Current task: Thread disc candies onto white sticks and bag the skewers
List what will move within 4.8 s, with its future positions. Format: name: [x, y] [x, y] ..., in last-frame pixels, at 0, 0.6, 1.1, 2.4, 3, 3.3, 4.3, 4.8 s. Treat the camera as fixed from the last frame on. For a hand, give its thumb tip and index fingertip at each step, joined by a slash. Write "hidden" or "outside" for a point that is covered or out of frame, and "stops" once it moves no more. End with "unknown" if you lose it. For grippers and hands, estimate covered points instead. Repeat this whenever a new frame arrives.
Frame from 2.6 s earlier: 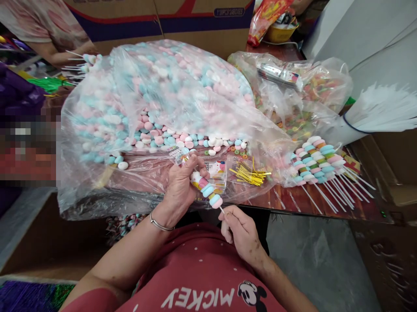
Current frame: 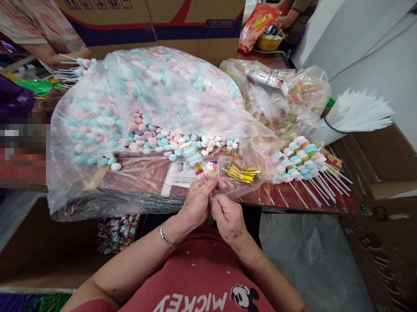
pastel candy skewer: [194, 160] [209, 179] hidden [193, 220] [197, 192] [201, 187] [211, 198] [198, 200]
clear printed candy sleeve: [194, 160] [209, 179] hidden [191, 220] [197, 192] [201, 187] [211, 198] [196, 200]
left hand: [220, 176]/[224, 190] [221, 215]/[222, 219] [219, 219]/[222, 196] [221, 207]/[211, 217] [210, 176]/[207, 187] [214, 173]/[208, 180] [225, 177]/[221, 180] [222, 194]/[220, 194]
right hand: [214, 200]/[209, 209] [209, 197]/[211, 206] [203, 222]/[199, 219] [220, 203]/[221, 209] [247, 167]/[245, 172] [252, 165]/[249, 170] [227, 178]/[226, 187] [222, 196]/[220, 197]

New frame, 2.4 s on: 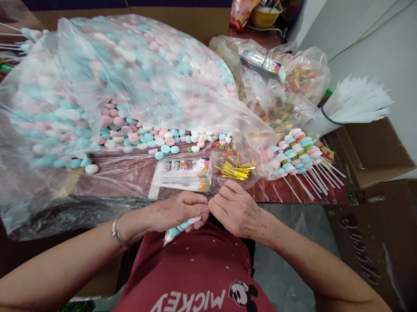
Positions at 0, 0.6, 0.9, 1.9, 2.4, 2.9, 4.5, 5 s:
pastel candy skewer: [183, 227] [186, 197] [191, 191] [202, 203] [187, 205] [182, 206] hidden hidden
clear printed candy sleeve: [181, 228] [186, 197] [191, 191] [202, 203] [186, 206] [180, 206] hidden hidden
left hand: [214, 212]/[203, 222] [201, 179]/[197, 190] [204, 175]/[198, 182] [217, 180]/[213, 182] [214, 198]/[213, 197] [205, 211]/[208, 211] unknown
right hand: [212, 207]/[214, 211] [241, 163]/[239, 168] [246, 160]/[243, 165] [220, 179]/[219, 188] [214, 200]/[212, 200] [210, 211]/[212, 210] [199, 163]/[200, 166] [194, 162]/[192, 163]

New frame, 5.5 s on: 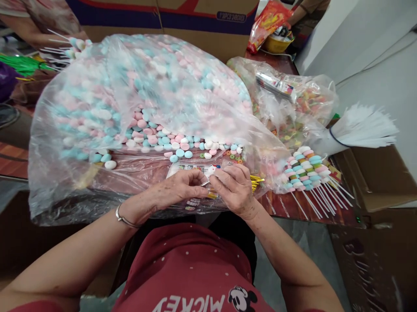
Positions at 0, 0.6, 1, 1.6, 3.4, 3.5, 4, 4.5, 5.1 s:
clear printed candy sleeve: [201, 189] [204, 194] [206, 193] [203, 192] [201, 191] [197, 191] [191, 194] [189, 201] [190, 204]
pastel candy skewer: hidden hidden hidden hidden hidden [293, 183] [241, 182] [235, 199] [223, 197]
left hand: [211, 192]/[205, 190] [213, 195]/[211, 198] [212, 188]/[207, 192] [215, 187]/[208, 190] [208, 187]/[199, 197] [207, 187]/[198, 195] [206, 193]/[195, 197] [204, 203]/[192, 206] unknown
right hand: [217, 185]/[206, 182] [221, 186]/[218, 182] [224, 182]/[220, 184] [223, 182]/[229, 196] unknown

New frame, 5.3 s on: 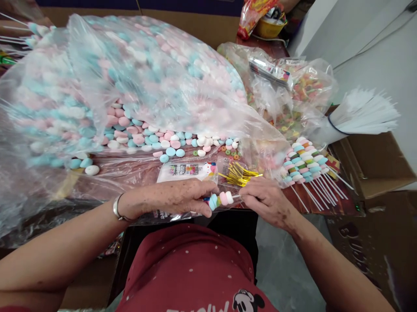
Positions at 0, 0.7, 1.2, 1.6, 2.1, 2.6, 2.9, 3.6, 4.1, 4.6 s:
clear printed candy sleeve: [184, 208] [172, 165] [172, 173] [178, 174] [183, 173] [180, 175] [178, 167] [181, 173] [183, 175] [184, 171]
pastel candy skewer: [211, 203] [213, 180] [194, 187] [194, 185] [197, 184] [194, 185] [187, 178] [191, 181] [187, 180] [185, 173]
left hand: [211, 214]/[218, 206] [188, 196]/[186, 198] [173, 146]/[176, 158] [180, 146]/[184, 159] [187, 150]/[185, 163] [184, 153]/[183, 164] [198, 163]/[194, 176] [183, 148]/[181, 156] [193, 153]/[187, 163] [202, 161]/[194, 169]
right hand: [245, 191]/[244, 204] [239, 195]/[232, 203] [225, 200]/[218, 198] [221, 202]/[213, 209] [224, 202]/[216, 195] [219, 204]/[213, 208] [204, 205]/[198, 210] [214, 200]/[208, 209] [206, 200]/[202, 207] [206, 202]/[202, 207]

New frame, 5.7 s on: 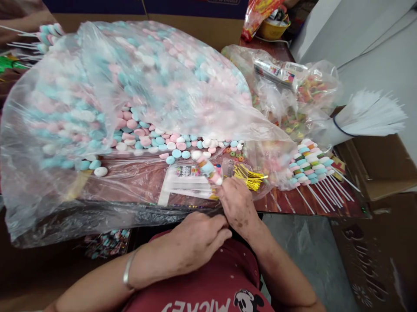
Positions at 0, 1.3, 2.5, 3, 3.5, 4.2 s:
clear printed candy sleeve: [207, 168] [198, 196] [209, 206] [194, 211] [187, 219] [192, 184]
pastel candy skewer: [207, 168] [200, 195] [209, 207] [194, 211] [189, 219] [194, 183]
gold twist tie: hidden hidden [213, 181] [209, 180] [217, 189] hidden
right hand: [215, 188]/[215, 197] [254, 179]/[248, 179] [226, 183]/[225, 191] [218, 196]/[212, 194] [215, 218]/[213, 217] [222, 172]/[224, 179]

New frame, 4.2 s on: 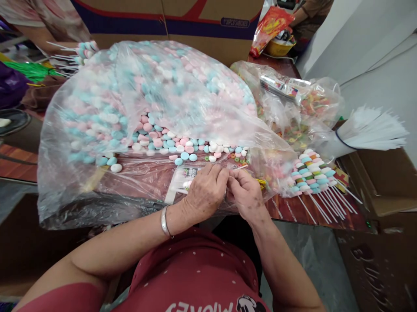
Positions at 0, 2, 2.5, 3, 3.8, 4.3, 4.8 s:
clear printed candy sleeve: hidden [198, 178] [205, 177] [206, 180] [209, 193] [210, 196] [199, 194]
right hand: [227, 175]/[228, 181] [219, 171]/[219, 174] [215, 172]/[211, 170] [216, 175]/[215, 175] [232, 187]/[234, 200] [310, 197]/[308, 193] [329, 211]/[329, 197]

